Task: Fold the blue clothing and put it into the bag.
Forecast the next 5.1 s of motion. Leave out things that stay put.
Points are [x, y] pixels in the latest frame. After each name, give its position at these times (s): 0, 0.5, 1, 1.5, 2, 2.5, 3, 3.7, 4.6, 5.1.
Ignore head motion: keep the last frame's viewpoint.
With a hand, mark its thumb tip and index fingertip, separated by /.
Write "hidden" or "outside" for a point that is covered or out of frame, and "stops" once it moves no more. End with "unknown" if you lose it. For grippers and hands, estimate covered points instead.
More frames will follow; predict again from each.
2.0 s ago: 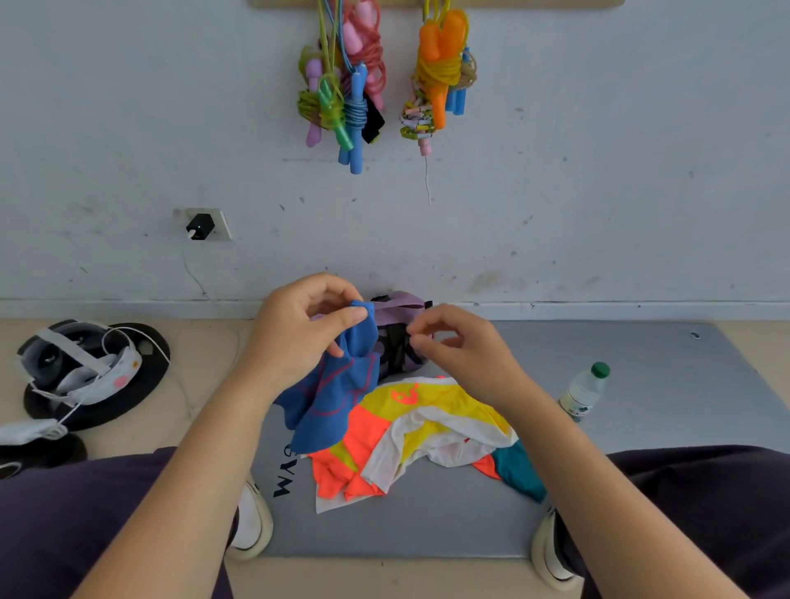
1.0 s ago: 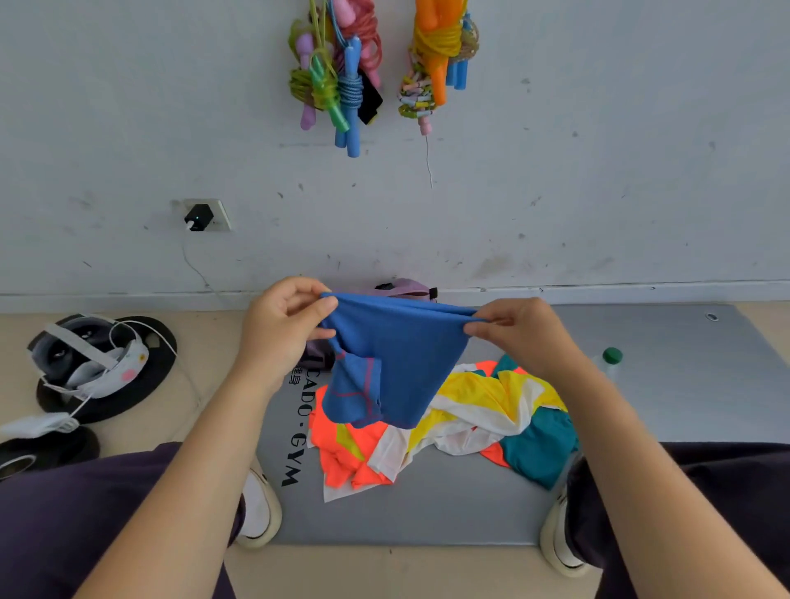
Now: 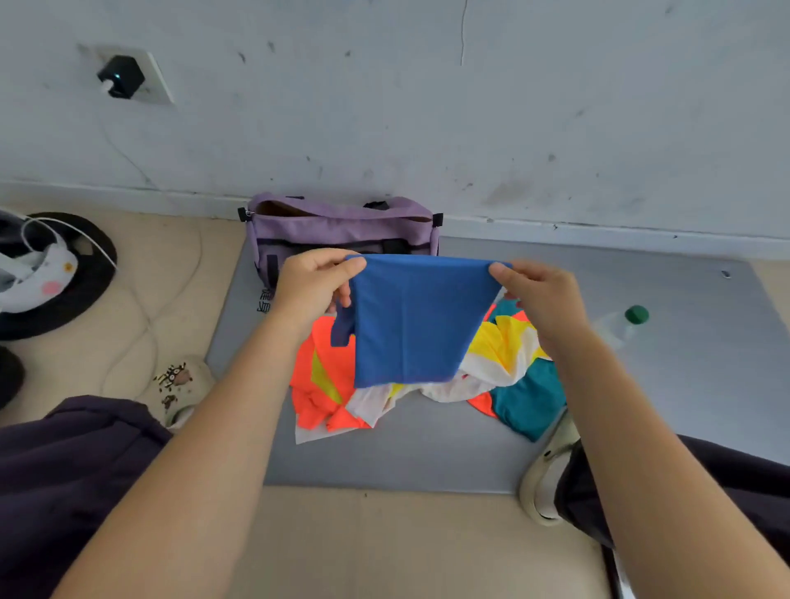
blue shirt with red stitching: [413, 319] [398, 358] [396, 393] [399, 400] [397, 399] [400, 385] [401, 397] [404, 386] [403, 386] [397, 386]
left hand: [361, 262]/[363, 259] [357, 418]/[349, 410] [337, 387]/[325, 406] [339, 386]/[333, 392] [338, 395]/[335, 386] [358, 379]/[364, 377] [364, 442]/[351, 455] [368, 389]/[370, 390] [380, 379]/[358, 375] [366, 366]/[362, 375]
right hand: [492, 265]/[490, 269] [440, 421]/[449, 414] [427, 411]/[444, 410] [376, 392]/[381, 357] [367, 382]/[366, 351] [386, 387]/[391, 398] [432, 444]/[447, 448] [446, 397]/[445, 399] [444, 357]/[452, 362] [427, 371]/[432, 380]

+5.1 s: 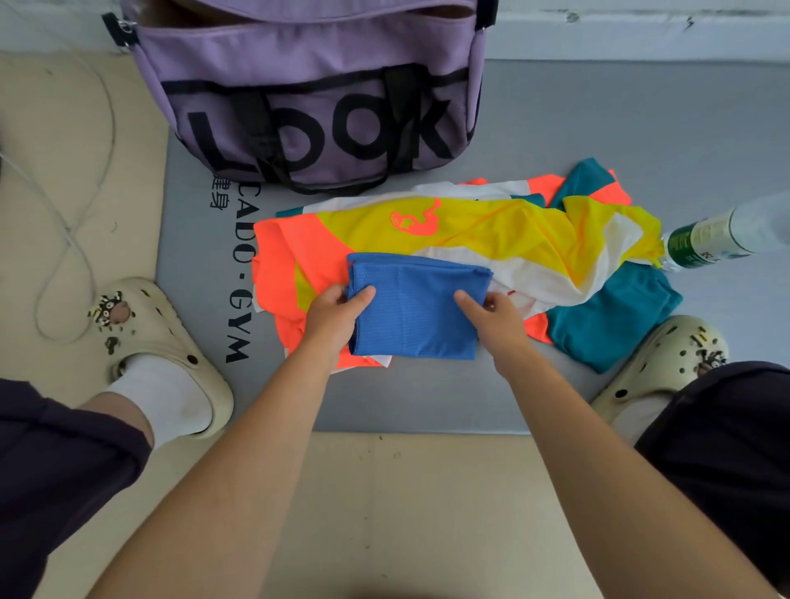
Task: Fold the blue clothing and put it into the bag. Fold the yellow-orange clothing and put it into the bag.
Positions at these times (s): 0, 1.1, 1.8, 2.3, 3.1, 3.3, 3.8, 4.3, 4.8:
blue shirt with red stitching: [416, 306] outside [328, 69] [322, 59] [320, 72] [336, 71] stops
yellow-orange zip shirt: [451, 235] [451, 235] [451, 235] [451, 235] [451, 235] [451, 235] [445, 263] [506, 283] hidden
left hand: [371, 288]/[366, 298] outside [269, 62]/[265, 60] [257, 55]/[257, 62] [265, 25]/[243, 9] outside [416, 219]/[415, 226] [513, 229]/[481, 248] unknown
right hand: [458, 291]/[465, 301] outside [374, 39]/[379, 35] [376, 42]/[388, 51] [352, 41]/[364, 8] outside [473, 253]/[481, 244] [499, 203]/[506, 226] unknown

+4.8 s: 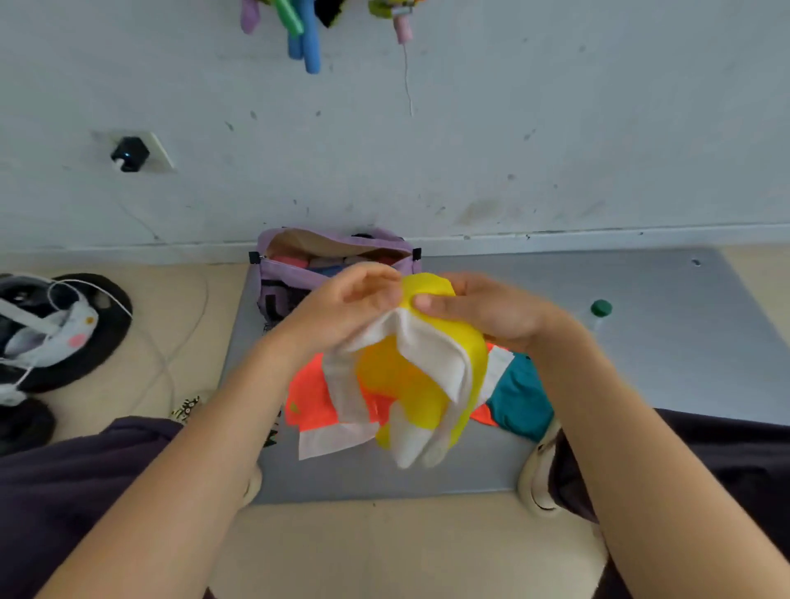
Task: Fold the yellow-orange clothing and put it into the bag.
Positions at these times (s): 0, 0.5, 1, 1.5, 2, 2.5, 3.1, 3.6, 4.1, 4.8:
yellow-orange zip shirt: [413, 364] [370, 415] [340, 346] [411, 459] [374, 384] [396, 419] [391, 421] [411, 450] [415, 459] [382, 410]
left hand: [407, 291]/[406, 283] [337, 292]/[352, 314] [325, 299]/[353, 290] [427, 370]/[430, 375] [369, 332]/[367, 321] [386, 343]/[336, 311] [371, 326]/[365, 350] [409, 427]/[397, 361] [390, 400]/[390, 401] [352, 329]/[374, 318]
right hand: [412, 302]/[400, 311] [399, 354]/[416, 381] [346, 411]/[372, 386] [441, 311]/[421, 316] [398, 378]/[403, 377] [441, 351]/[419, 351] [417, 398]/[418, 395] [407, 385]/[401, 397] [451, 429]/[460, 422] [451, 346]/[408, 374]

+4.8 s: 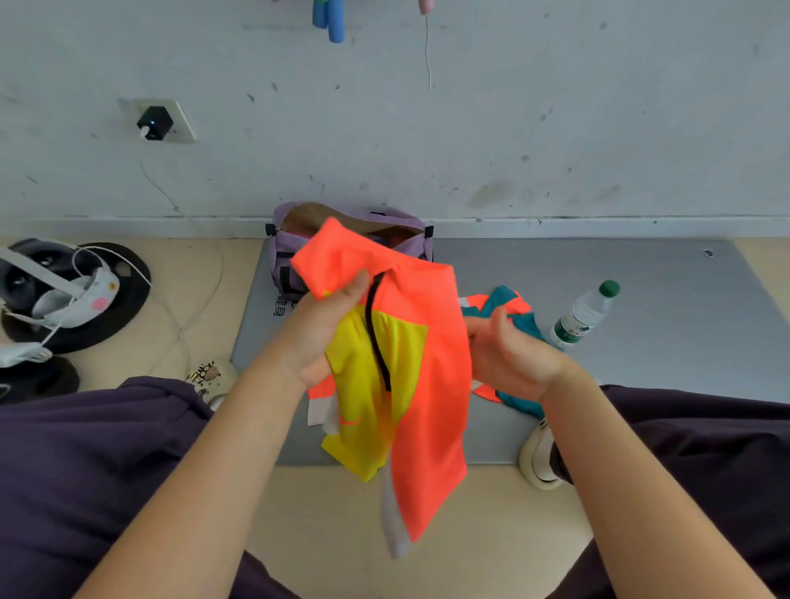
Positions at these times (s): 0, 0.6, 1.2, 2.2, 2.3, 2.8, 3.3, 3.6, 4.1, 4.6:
yellow-orange zip shirt: [395, 358] [398, 352] [413, 364] [408, 274] [425, 296] [399, 389] [395, 428] [391, 412] stops
left hand: [369, 281]/[389, 276] [368, 300]/[372, 300] [365, 312]/[330, 333] [253, 172]/[269, 193] [222, 125]/[251, 159] [340, 300]/[314, 309] [347, 339]/[321, 343] [340, 340]/[323, 317] [313, 386]/[294, 392] [323, 388]/[315, 405]
right hand: [463, 299]/[419, 332] [473, 282]/[458, 297] [481, 298]/[471, 309] [605, 147]/[554, 181] [661, 56]/[571, 139] [466, 293]/[470, 299] [453, 354]/[472, 350] [468, 325]/[475, 331] [472, 385]/[490, 392] [467, 380]/[477, 398]

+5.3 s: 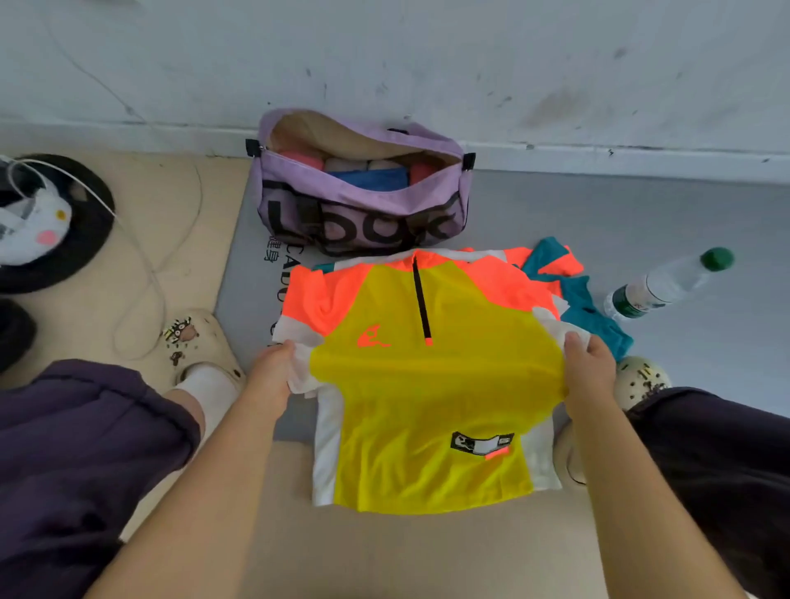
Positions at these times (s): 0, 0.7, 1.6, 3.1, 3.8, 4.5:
yellow-orange zip shirt: [432, 377] [423, 370] [416, 357] [441, 172] [415, 390] [413, 374]
left hand: [293, 343]/[298, 346] [300, 287]/[302, 274] [373, 276]/[367, 270] [307, 171]/[263, 194] [360, 371]/[346, 375] [368, 309]/[363, 308]
right hand: [569, 336]/[562, 346] [544, 279]/[539, 280] [457, 283]/[467, 272] [601, 158]/[638, 209] [476, 385]/[490, 385] [466, 319]/[472, 324]

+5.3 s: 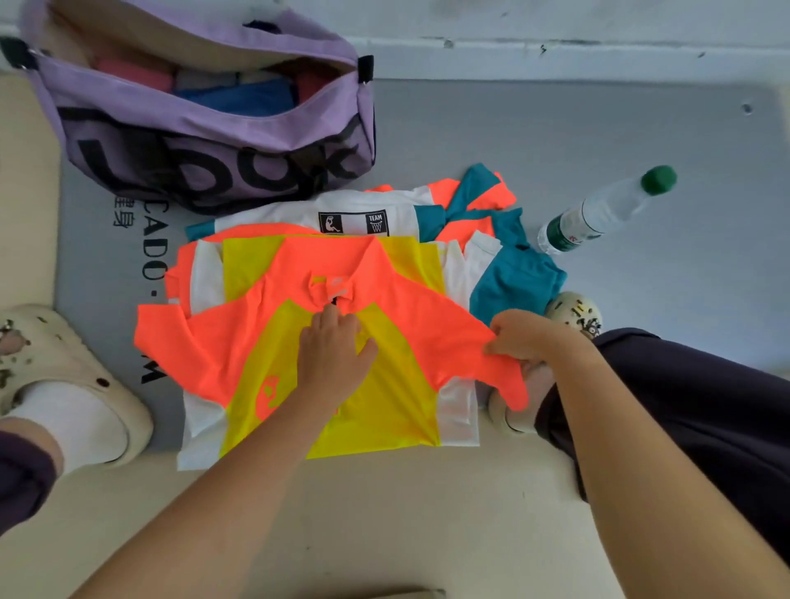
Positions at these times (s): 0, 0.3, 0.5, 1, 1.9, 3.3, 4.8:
yellow-orange zip shirt: [331, 352] [329, 352] [330, 348] [330, 347] [331, 344] [319, 336] [332, 335]
left hand: [374, 338]/[358, 332] [403, 355]/[411, 364] [384, 370]/[386, 367] [369, 362]/[363, 357] [369, 365]/[360, 367] [182, 329]/[148, 337] [268, 444]/[279, 429]
right hand: [489, 347]/[497, 350] [423, 322]/[424, 331] [433, 316]/[412, 300] [446, 299]/[440, 293] [442, 300]/[445, 299] [308, 336]/[318, 336] [325, 329]/[324, 332]

